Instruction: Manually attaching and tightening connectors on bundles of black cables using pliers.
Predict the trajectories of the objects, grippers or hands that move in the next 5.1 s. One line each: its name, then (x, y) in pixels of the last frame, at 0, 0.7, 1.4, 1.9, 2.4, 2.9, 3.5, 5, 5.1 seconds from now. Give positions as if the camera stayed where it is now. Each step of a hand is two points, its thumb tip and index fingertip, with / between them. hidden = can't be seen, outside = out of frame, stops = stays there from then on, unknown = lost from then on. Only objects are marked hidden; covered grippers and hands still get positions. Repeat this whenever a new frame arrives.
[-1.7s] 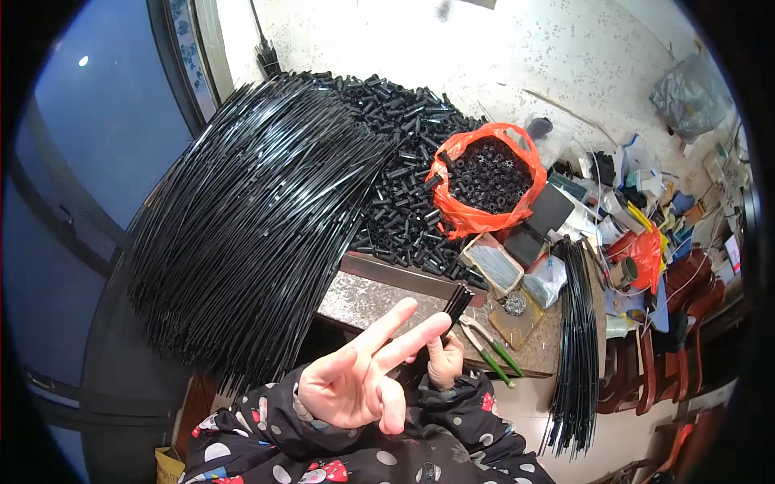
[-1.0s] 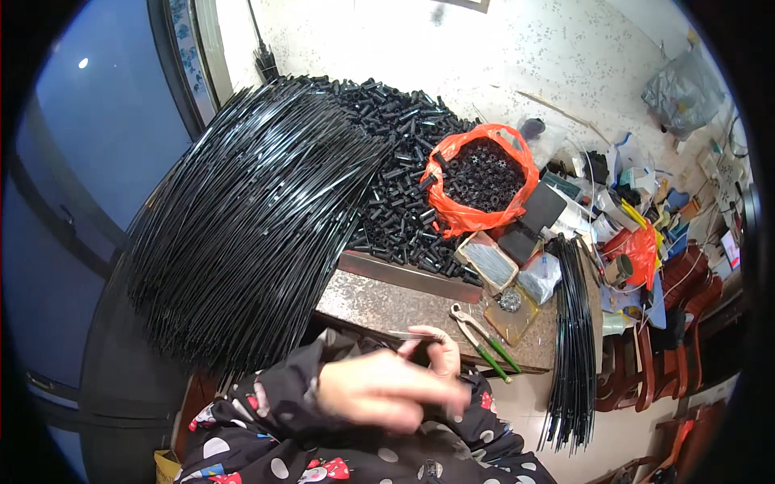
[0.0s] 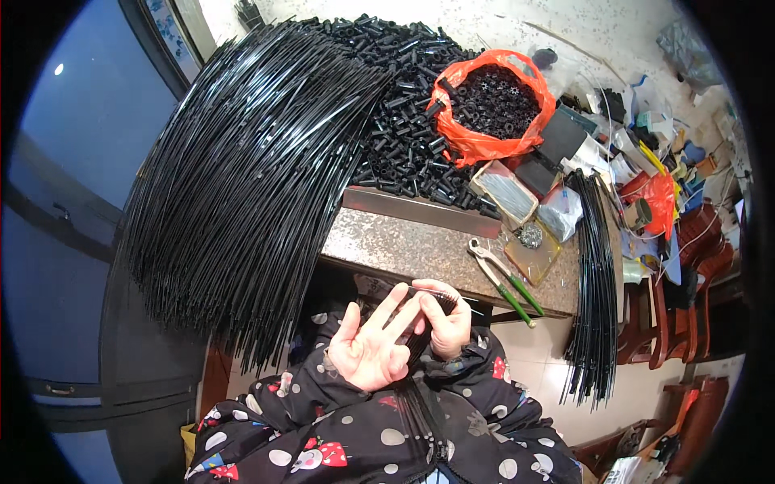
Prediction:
bundle of thin black rods: (415, 357) (422, 353) (438, 317) (411, 317) (428, 344) (424, 360) (398, 354) (399, 338) (399, 338)
black plastic tube connector: hidden hidden hidden hidden (402, 245) (383, 253) (335, 240) (365, 264) (366, 265)
thin metal wire: (438, 294) (447, 290) (445, 255) (420, 241) (448, 284) (446, 300) (407, 292) (408, 279) (409, 279)
left hand: (352, 300)/(404, 287) (350, 303)/(404, 287) (402, 105)/(399, 94) (423, 165)/(422, 164) (400, 254)/(394, 239) (392, 253)/(387, 243) (362, 230)/(370, 231) (392, 282)/(400, 268) (392, 283)/(400, 268)
right hand: (423, 297)/(417, 283) (443, 298)/(434, 276) (458, 259)/(449, 256) (433, 245)/(433, 241) (452, 292)/(454, 284) (451, 306)/(454, 299) (418, 297)/(419, 289) (410, 286)/(421, 276) (410, 285)/(422, 276)

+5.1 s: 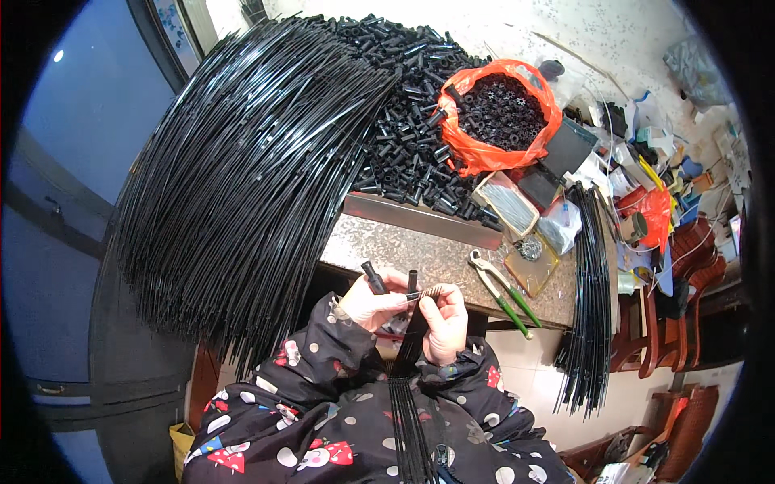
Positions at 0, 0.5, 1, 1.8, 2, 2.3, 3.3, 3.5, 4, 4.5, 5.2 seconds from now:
bundle of thin black rods: (408, 353) (408, 353) (409, 352) (409, 357) (412, 357) (413, 358) (410, 372) (414, 374) (415, 368) (414, 359) (413, 383)
black plastic tube connector: (375, 280) (372, 278) (370, 282) (377, 290) (391, 303) (378, 295) (429, 285) (436, 287) (435, 282) (433, 273) (430, 312)
thin metal wire: (419, 294) (419, 294) (421, 294) (418, 300) (421, 298) (409, 299) (439, 315) (436, 316) (434, 311) (430, 303) (437, 326)
left hand: (403, 298)/(411, 283) (401, 298)/(408, 285) (405, 298)/(412, 282) (408, 309)/(410, 292) (416, 302)/(415, 285) (410, 308)/(416, 293) (450, 299)/(462, 297) (436, 303)/(448, 284) (433, 296)/(446, 274) (431, 291)/(442, 269) (424, 342)/(430, 319)
right hand: (420, 301)/(432, 291) (420, 301)/(431, 291) (420, 302)/(431, 291) (419, 303)/(422, 298) (427, 303)/(429, 297) (424, 310)/(401, 299) (426, 328)/(416, 328) (433, 324)/(424, 320) (431, 319)/(420, 321) (431, 313)/(418, 312) (426, 338)/(420, 331)

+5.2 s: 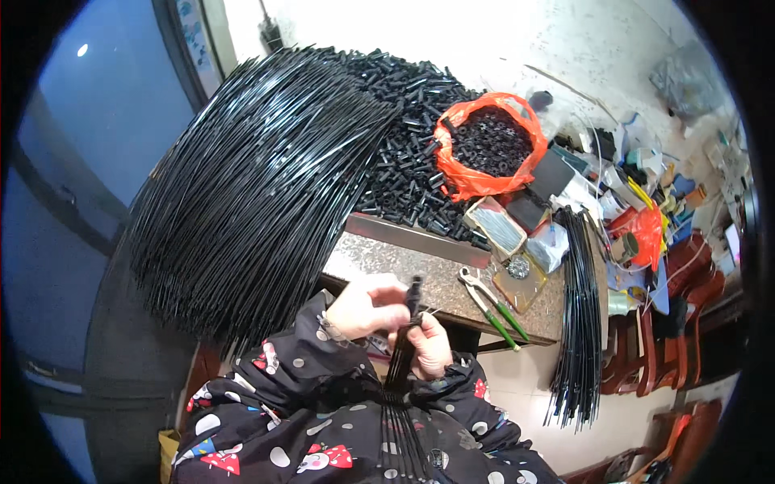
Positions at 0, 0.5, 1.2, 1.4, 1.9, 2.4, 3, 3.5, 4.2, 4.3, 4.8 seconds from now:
bundle of thin black rods: (398, 368) (380, 362) (383, 359) (389, 368) (407, 322) (389, 323) (383, 320) (379, 316) (374, 319) (375, 321) (387, 313)
black plastic tube connector: (413, 298) (414, 303) (418, 319) (417, 354) (434, 293) (413, 299) (405, 302) (397, 302) (393, 300) (395, 305) (400, 290)
thin metal wire: (421, 317) (407, 323) hidden hidden hidden hidden hidden hidden hidden hidden hidden
left hand: (407, 323)/(414, 304) (395, 329)/(390, 316) (395, 333)/(401, 320) (383, 355)/(382, 345) (431, 336)/(429, 286) (406, 327)/(412, 305) (396, 328)/(404, 304) (395, 322)/(397, 299) (392, 323)/(393, 301) (391, 328)/(395, 308) (413, 327)/(405, 314)
right hand: (411, 326)/(406, 322) (411, 328)/(403, 314) (411, 337)/(395, 330) (388, 359)/(387, 353) (421, 325)/(432, 308) (404, 332)/(408, 322) (398, 333)/(402, 319) (392, 326)/(396, 313) (394, 328)/(399, 316) (396, 333)/(402, 318) (398, 325)/(414, 319)

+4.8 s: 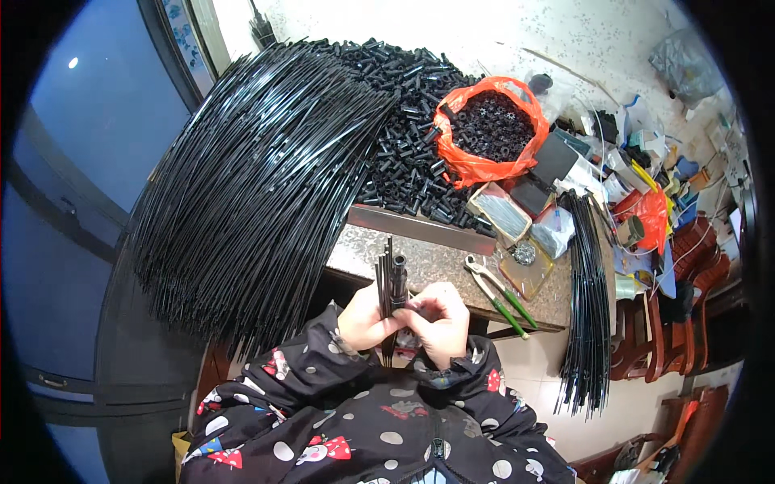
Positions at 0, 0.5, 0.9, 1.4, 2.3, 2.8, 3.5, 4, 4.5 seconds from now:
bundle of thin black rods: (387, 302) (390, 298) (382, 300) (391, 302) (384, 296) (332, 272) (287, 318) (304, 284) (328, 263)
black plastic tube connector: (400, 280) (400, 281) (389, 288) (400, 292) (407, 287) (358, 254) (317, 301) (334, 273) (359, 253)
green-handled pliers: (496, 292) (496, 292) (496, 292) (496, 292) (481, 297) (466, 299) (436, 362) (428, 341) (436, 330)
left hand: (414, 317)/(407, 303) (410, 304)/(411, 294) (405, 311)/(407, 298) (419, 318)/(414, 303) (427, 336)/(425, 269) (402, 356)/(359, 214) (335, 432)/(355, 310) (349, 416)/(357, 275) (383, 341)/(363, 272)
right hand: (399, 315)/(415, 308) (403, 304)/(406, 299) (401, 314)/(420, 309) (407, 329)/(419, 317) (480, 346)/(479, 332) (493, 388)/(500, 377) (397, 443)/(386, 425) (384, 433)/(376, 392) (411, 397)/(395, 347)

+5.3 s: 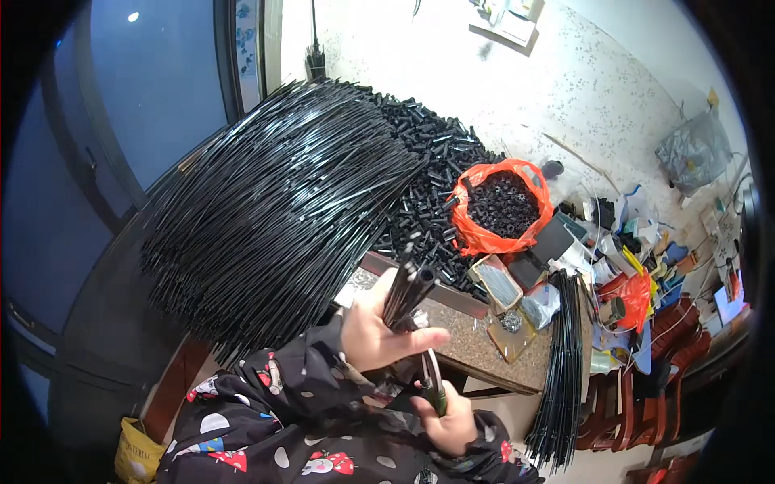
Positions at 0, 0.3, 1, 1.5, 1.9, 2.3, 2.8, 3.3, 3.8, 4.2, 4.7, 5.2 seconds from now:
bundle of thin black rods: (402, 299) (390, 296) (396, 291) (414, 285) (403, 284) (412, 300) (403, 284) (435, 295) (450, 276) (453, 277) (470, 318) (466, 341)
black plastic tube connector: (419, 286) (402, 296) (409, 288) (435, 280) (419, 286) (433, 296) (416, 286) (449, 295) (457, 283) (459, 284) (480, 317) (479, 337)
green-handled pliers: (430, 367) (492, 351) (468, 359) (448, 384) (462, 351) (460, 358) (453, 351) (445, 377) (524, 299) (514, 284) (562, 297) (552, 334)
left hand: (437, 335)/(423, 293) (417, 353)/(409, 333) (420, 338)/(417, 325) (437, 319)/(430, 306) (438, 317)/(427, 295) (449, 367)/(437, 297) (440, 357)/(436, 289) (469, 345)/(451, 319) (486, 312)/(477, 284) (486, 310)/(478, 284) (494, 345)/(497, 309) (491, 372)/(486, 315)
right hand: (418, 402)/(423, 382) (488, 422)/(489, 397) (498, 403)/(501, 391) (485, 406)/(471, 428) (472, 379)/(483, 355) (485, 379)/(495, 355) (473, 374)/(491, 351) (446, 410)/(431, 382) (518, 320)/(520, 319) (518, 305)/(526, 300) (526, 307)/(535, 305) (486, 350)/(500, 347)

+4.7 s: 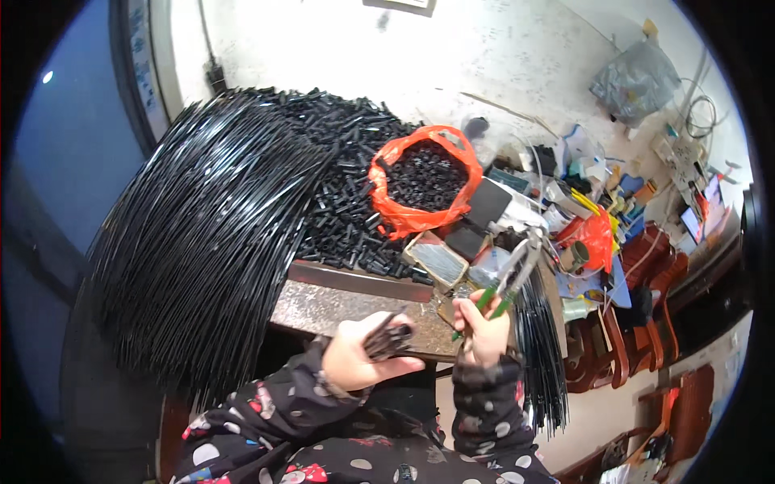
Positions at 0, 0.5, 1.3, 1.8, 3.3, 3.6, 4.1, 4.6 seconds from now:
bundle of thin black rods: (383, 340) (374, 375) (376, 363) (320, 349) (267, 364) (277, 356) (250, 378) (223, 362)
black plastic tube connector: (395, 336) (389, 368) (393, 356) (326, 344) (281, 363) (292, 359) (261, 383) (241, 369)
green-handled pliers: (509, 280) (484, 357) (483, 405) (450, 328) (368, 420) (362, 423) (414, 362) (420, 341)
left hand: (419, 366)/(414, 323) (411, 407)/(394, 340) (404, 418)/(400, 337) (371, 385)/(367, 321) (338, 423)/(310, 400) (342, 402)/(315, 387) (300, 406)/(281, 402) (289, 391)/(272, 384)
right hand: (464, 301)/(474, 296) (396, 387)/(417, 378) (386, 401)/(408, 383) (413, 382)/(410, 375) (359, 441)/(355, 409) (356, 441)/(355, 407) (439, 361)/(447, 361) (441, 354)/(448, 350)

